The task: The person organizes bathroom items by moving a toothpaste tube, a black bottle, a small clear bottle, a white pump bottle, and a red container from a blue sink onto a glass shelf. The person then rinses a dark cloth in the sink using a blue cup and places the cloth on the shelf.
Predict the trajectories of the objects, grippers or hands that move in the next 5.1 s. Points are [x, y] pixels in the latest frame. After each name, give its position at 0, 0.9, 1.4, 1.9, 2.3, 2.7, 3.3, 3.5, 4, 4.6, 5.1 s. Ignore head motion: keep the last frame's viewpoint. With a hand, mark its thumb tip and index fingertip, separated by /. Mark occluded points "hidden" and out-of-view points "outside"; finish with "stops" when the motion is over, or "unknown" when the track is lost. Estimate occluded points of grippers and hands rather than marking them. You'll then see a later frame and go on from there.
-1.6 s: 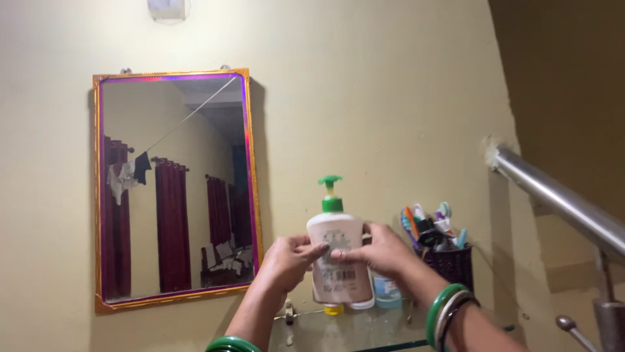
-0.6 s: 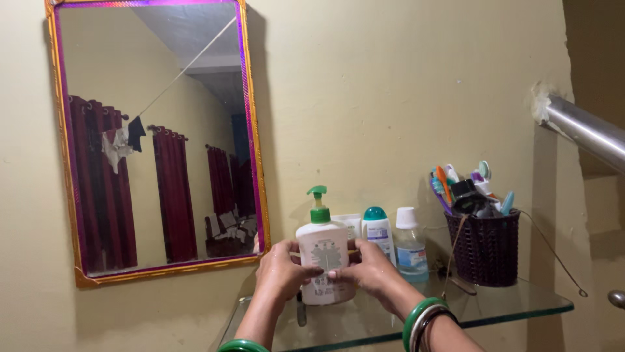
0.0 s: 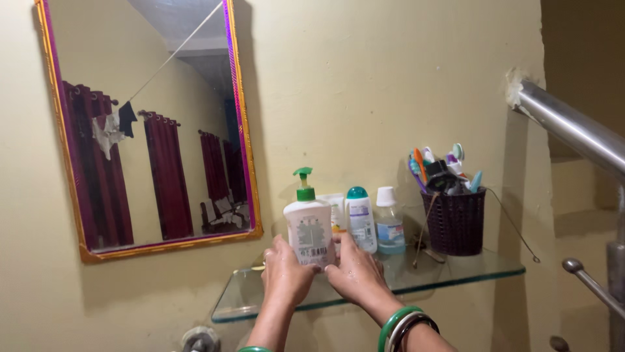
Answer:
white pump bottle with green pump: [311, 235] [313, 249] stops
left hand: [317, 267]/[284, 243] outside outside outside outside outside outside outside outside outside outside
right hand: [330, 269]/[338, 240] outside outside outside outside outside outside outside outside [179, 349]/[194, 330] outside/[182, 346]

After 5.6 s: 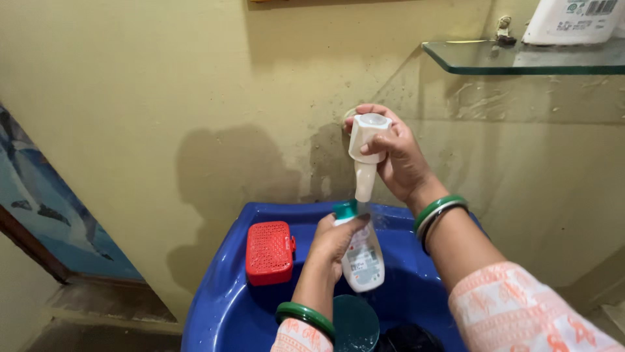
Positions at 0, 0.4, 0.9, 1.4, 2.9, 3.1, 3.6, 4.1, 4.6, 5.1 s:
small white bottle with flat teal cap: [359, 250] [359, 245] [355, 243] [356, 244] [548, 290] [562, 281] outside outside hidden outside
left hand: [368, 217]/[364, 214] [365, 206]/[356, 205] [368, 216]/[358, 202] [366, 215]/[357, 204] [531, 236]/[506, 221] [556, 235]/[533, 220] outside outside unknown
right hand: [367, 149]/[361, 110] [365, 167]/[389, 133] [347, 118]/[366, 126] [346, 117]/[372, 120] [524, 241]/[457, 254] [527, 246]/[466, 314] [608, 284]/[566, 239] outside unknown

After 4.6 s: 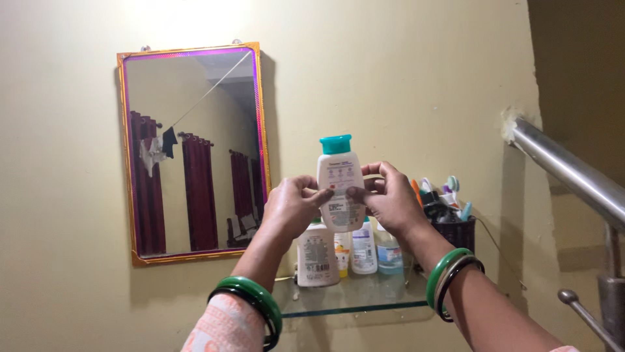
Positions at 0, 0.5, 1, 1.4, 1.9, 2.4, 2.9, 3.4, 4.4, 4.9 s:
small white bottle with flat teal cap: [341, 188] [353, 228] [360, 236] stops
left hand: [333, 194]/[322, 194] [343, 227]/[334, 228] [343, 237]/[339, 230] [339, 242]/[339, 237] [342, 237]/[341, 237] [296, 251]/[289, 259] [253, 235]/[271, 255] [201, 268]/[220, 288] [235, 273]/[233, 273] [198, 296]/[197, 312]
right hand: [350, 190]/[357, 174] [358, 227]/[364, 215] [364, 237]/[370, 229] [363, 246]/[375, 236] [369, 245]/[382, 236] [342, 257]/[354, 270] [279, 288]/[292, 288] [292, 295]/[280, 312] [292, 274]/[282, 279] [222, 315]/[209, 335]

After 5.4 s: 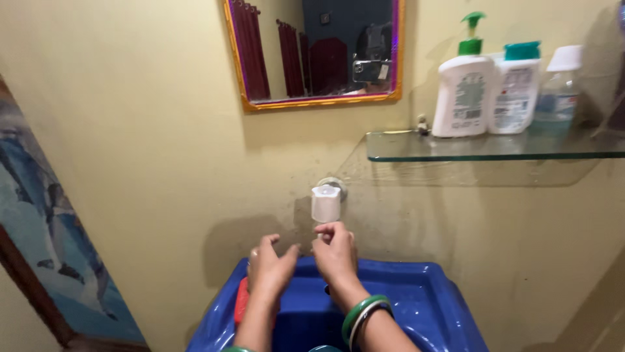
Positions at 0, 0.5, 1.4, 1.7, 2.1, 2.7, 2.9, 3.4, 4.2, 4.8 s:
red plastic soap box: [242, 300] [263, 293] [263, 291] [267, 289] [288, 295] [384, 321] [450, 322] outside hidden [510, 29]
left hand: [296, 245]/[273, 235] [267, 274]/[242, 268] [268, 293]/[248, 291] [272, 287]/[250, 291] [295, 289]/[261, 284] [388, 304]/[329, 294] [449, 295]/[362, 277] outside/[511, 110] outside [405, 85]/[390, 74]
right hand: [319, 241]/[321, 232] [296, 267]/[298, 258] [266, 303]/[284, 291] [273, 293]/[291, 284] [308, 288]/[309, 281] [397, 298]/[391, 286] [448, 282]/[431, 272] outside/[596, 106] outside [447, 77]/[438, 67]

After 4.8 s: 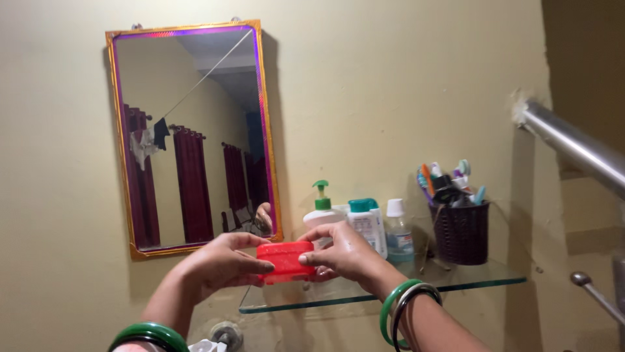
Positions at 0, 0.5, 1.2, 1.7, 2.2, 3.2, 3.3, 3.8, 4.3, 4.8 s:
left hand: [273, 263]/[269, 249] [266, 277]/[267, 256] [270, 291]/[266, 262] [305, 289]/[285, 240] [298, 317]/[284, 260] outside outside outside outside outside
right hand: [301, 258]/[300, 246] [301, 269]/[299, 256] [300, 283]/[305, 261] [316, 304]/[322, 268] [361, 312]/[374, 310] outside outside outside outside outside

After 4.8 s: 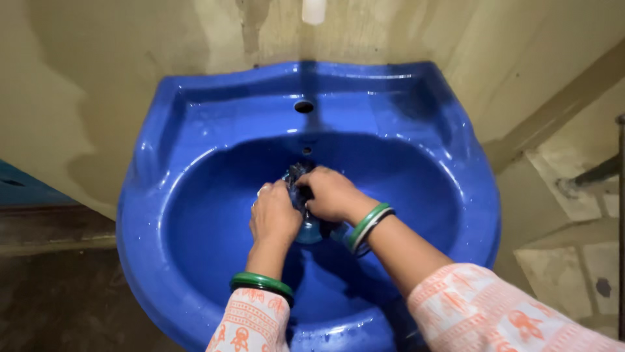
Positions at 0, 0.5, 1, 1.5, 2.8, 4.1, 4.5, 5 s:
dark cloth: [301, 186] [301, 202] [308, 211] [318, 205] [311, 196] [376, 173] [382, 171] [371, 168]
left hand: [292, 207]/[287, 188] [296, 214]/[289, 195] [282, 202]/[287, 199] [309, 204]/[302, 163] [312, 220]/[296, 170] [404, 224]/[385, 158] [405, 181]/[385, 166] [374, 175]/[378, 170]
right hand: [308, 202]/[298, 186] [304, 213]/[301, 206] [295, 188]/[302, 190] [305, 165]/[309, 170] [315, 157]/[311, 164] [371, 162]/[366, 137] [387, 140]/[368, 106] [382, 146]/[372, 136]

